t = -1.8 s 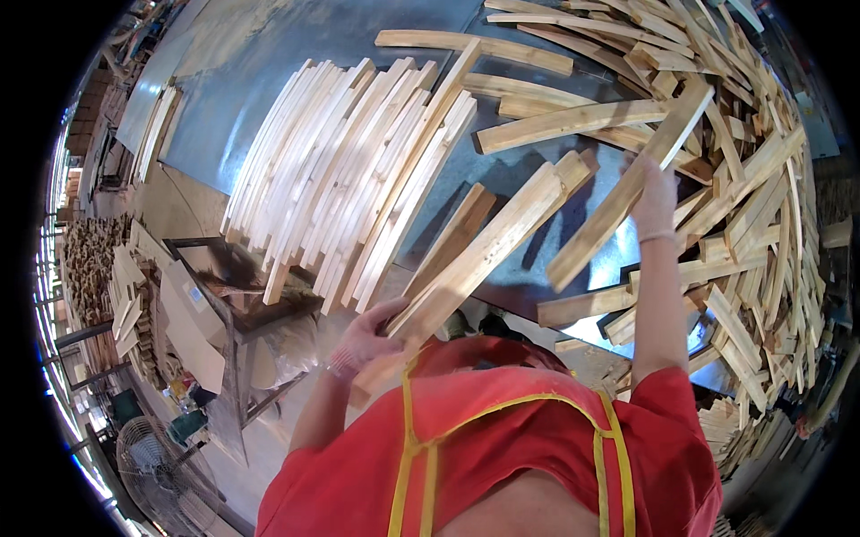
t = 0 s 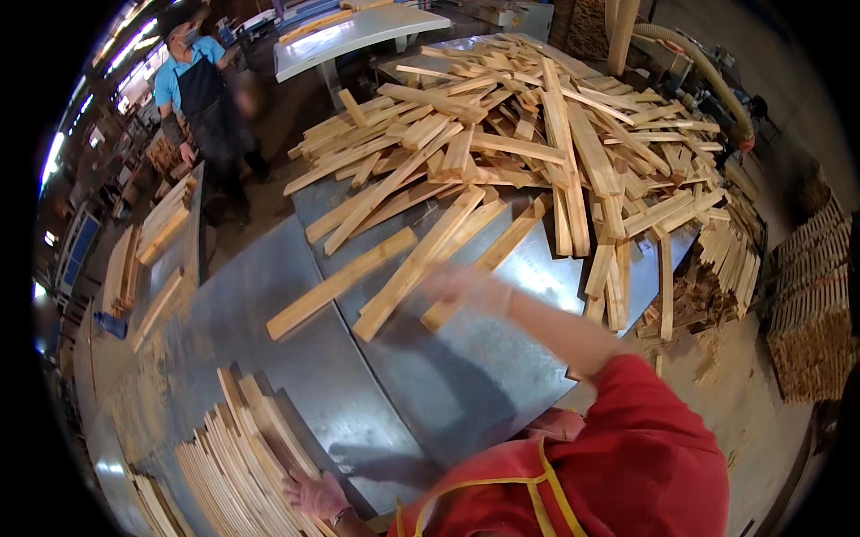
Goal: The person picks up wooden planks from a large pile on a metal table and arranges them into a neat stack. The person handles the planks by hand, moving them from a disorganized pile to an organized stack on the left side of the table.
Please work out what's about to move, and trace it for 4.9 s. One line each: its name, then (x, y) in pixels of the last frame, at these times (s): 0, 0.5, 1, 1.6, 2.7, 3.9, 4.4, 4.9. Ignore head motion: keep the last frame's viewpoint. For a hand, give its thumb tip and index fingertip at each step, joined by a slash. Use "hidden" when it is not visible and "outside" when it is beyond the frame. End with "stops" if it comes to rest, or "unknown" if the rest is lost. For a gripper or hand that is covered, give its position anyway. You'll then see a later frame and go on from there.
bunch of wooden planks: (275, 436) (316, 508) (316, 508) (316, 508) (316, 508) (316, 508) (327, 504) (334, 516)
wooden plank: (289, 436) hidden hidden (319, 480) (319, 480) hidden hidden hidden
wooden plank: (343, 282) (343, 282) (343, 282) (343, 282) (343, 282) (335, 287) (391, 432) (380, 437)
wooden plank: (430, 101) (440, 101) (432, 132) (345, 384) (361, 455) (292, 484) (330, 498) (355, 461)
bunch of loose planks: (446, 138) (446, 138) (458, 166) (440, 301) (436, 330) stops
left hand: (326, 473)/(288, 464) (389, 162)/(366, 157) (445, 207)/(431, 193) (404, 426)/(374, 408) (384, 480)/(363, 469) (339, 510)/(334, 508) (364, 531)/(344, 531) (381, 530)/(369, 518)
right hand: (430, 291)/(418, 277) (477, 101)/(479, 116) (480, 172)/(477, 161) (441, 319)/(438, 277) (355, 450)/(347, 423) (315, 319)/(318, 309) (361, 450)/(368, 423) (358, 462)/(359, 430)

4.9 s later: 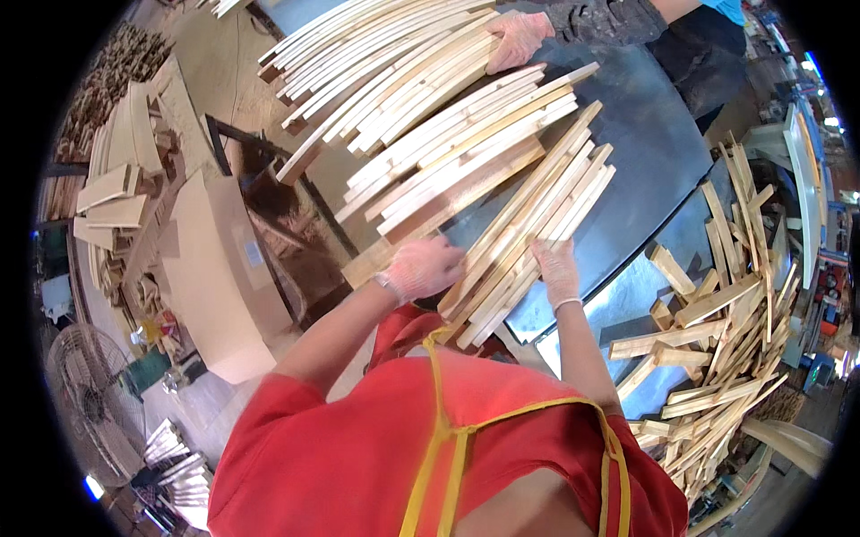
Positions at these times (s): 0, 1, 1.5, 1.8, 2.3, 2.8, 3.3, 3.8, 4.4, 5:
bunch of wooden planks: (450, 208) (442, 106) (450, 121) (450, 121) (450, 121) hidden hidden hidden hidden hidden
wooden plank: (544, 252) (498, 215) (502, 205) (502, 205) hidden hidden hidden hidden hidden hidden
wooden plank: hidden hidden (726, 299) (657, 280) (570, 221) (544, 227) hidden hidden hidden hidden
wooden plank: hidden hidden (684, 350) (684, 350) (660, 364) (634, 358) (599, 515) hidden hidden hidden
wooden plank: hidden hidden (682, 356) (682, 356) (682, 356) (682, 356) (677, 353) (679, 357) (599, 254) (536, 228)
wooden plank: hidden hidden (623, 473) (623, 473) (623, 473) (623, 473) (623, 473) (623, 473) (627, 455) (564, 309)
left hand: (452, 277)/(459, 256) (382, 149)/(374, 126) (497, 251)/(507, 209) (577, 298)/(587, 255) (480, 266)/(500, 235) (518, 314)/(545, 280) (630, 349)/(659, 334) (641, 365)/(661, 341) (504, 288)/(516, 261) (533, 295)/(537, 271)
right hand: (534, 240)/(555, 233) (515, 237)/(530, 221) (679, 303)/(687, 314) (680, 318)/(692, 322) (685, 359)/(697, 339) (561, 389)/(573, 369) (575, 493)/(575, 497) (612, 488)/(611, 483) (587, 451)/(587, 439) (552, 373)/(558, 352)

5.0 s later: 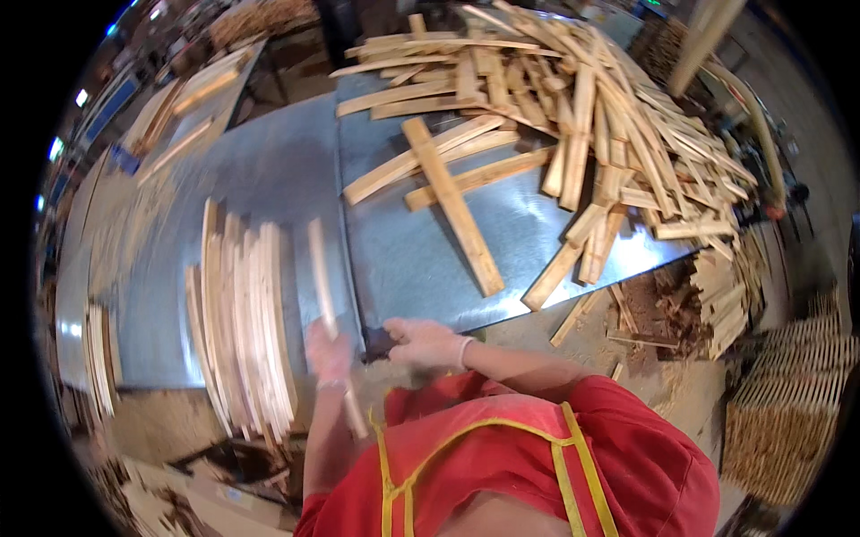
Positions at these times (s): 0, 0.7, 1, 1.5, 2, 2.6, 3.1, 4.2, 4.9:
wooden plank: (332, 322) (298, 293) (298, 293) hidden hidden hidden hidden hidden hidden
wooden plank: (453, 205) (447, 196) (426, 204) (286, 303) hidden hidden hidden hidden hidden
wooden plank: (579, 134) (583, 100) (502, 162) (302, 294) hidden hidden hidden hidden hidden
wooden plank: hidden hidden hidden hidden hidden (617, 68) (597, 174) (394, 266) (301, 285)
bunch of loose planks: hidden hidden hidden hidden hidden (587, 121) (572, 145) (398, 182) (398, 182)
left hand: (339, 335)/(324, 321) (474, 242)/(444, 206) (430, 254)/(418, 227) (304, 345)/(279, 320) (395, 237)/(379, 186) (593, 148)/(573, 141) (571, 160)/(572, 155) (408, 290)/(381, 281) (301, 280)/(282, 256)
right hand: (394, 355)/(392, 335) (560, 157)/(586, 152) (466, 258)/(478, 240) (563, 152)/(573, 121) (799, 183)/(818, 177) (652, 106)/(660, 101) (608, 151)/(613, 153) (414, 324)/(402, 311) (423, 199)/(443, 185)

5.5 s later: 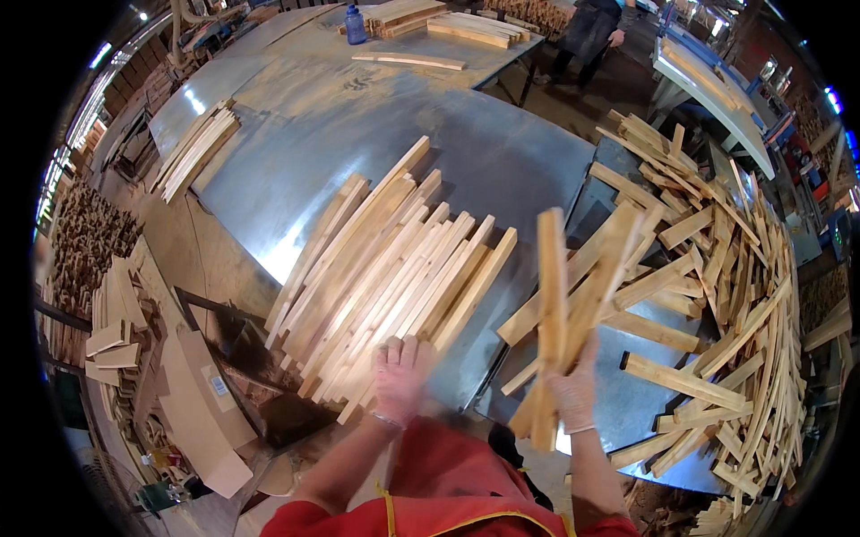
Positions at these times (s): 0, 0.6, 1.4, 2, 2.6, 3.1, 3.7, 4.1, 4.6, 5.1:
bunch of loose planks: (605, 285) (605, 285) (605, 285) (636, 337) (498, 336) (502, 343) (515, 351) (500, 349) (453, 334) (453, 334)
wooden plank: (551, 326) (495, 321) (443, 306) (443, 306) hidden hidden hidden hidden hidden hidden
long wooden plank: hidden (604, 305) (604, 305) (542, 309) (450, 339) (453, 327) (455, 325) (438, 321) hidden hidden
wooden plank: hidden hidden hidden (611, 312) (611, 312) (611, 312) (611, 312) (611, 312) (612, 314) (485, 314)
long wooden plank: hidden hidden hidden hidden hidden hidden hidden (358, 309) (358, 309) (396, 287)
left hand: (428, 385)/(430, 348) (403, 403)/(417, 384) (488, 346)/(487, 316) (502, 400)/(498, 382) (425, 388)/(407, 359) (449, 426)/(435, 389) (427, 426)/(436, 400) (419, 418)/(427, 395) (353, 408)/(357, 415) (333, 420)/(327, 406)
right hand: (549, 363)/(593, 328) (473, 358)/(515, 319) (597, 327)/(614, 319) (619, 378)/(634, 363) (503, 328)/(507, 327) (490, 346)/(537, 315) (497, 347)/(538, 313) (484, 343)/(528, 310) (603, 330)/(631, 304) (438, 381)/(459, 376)

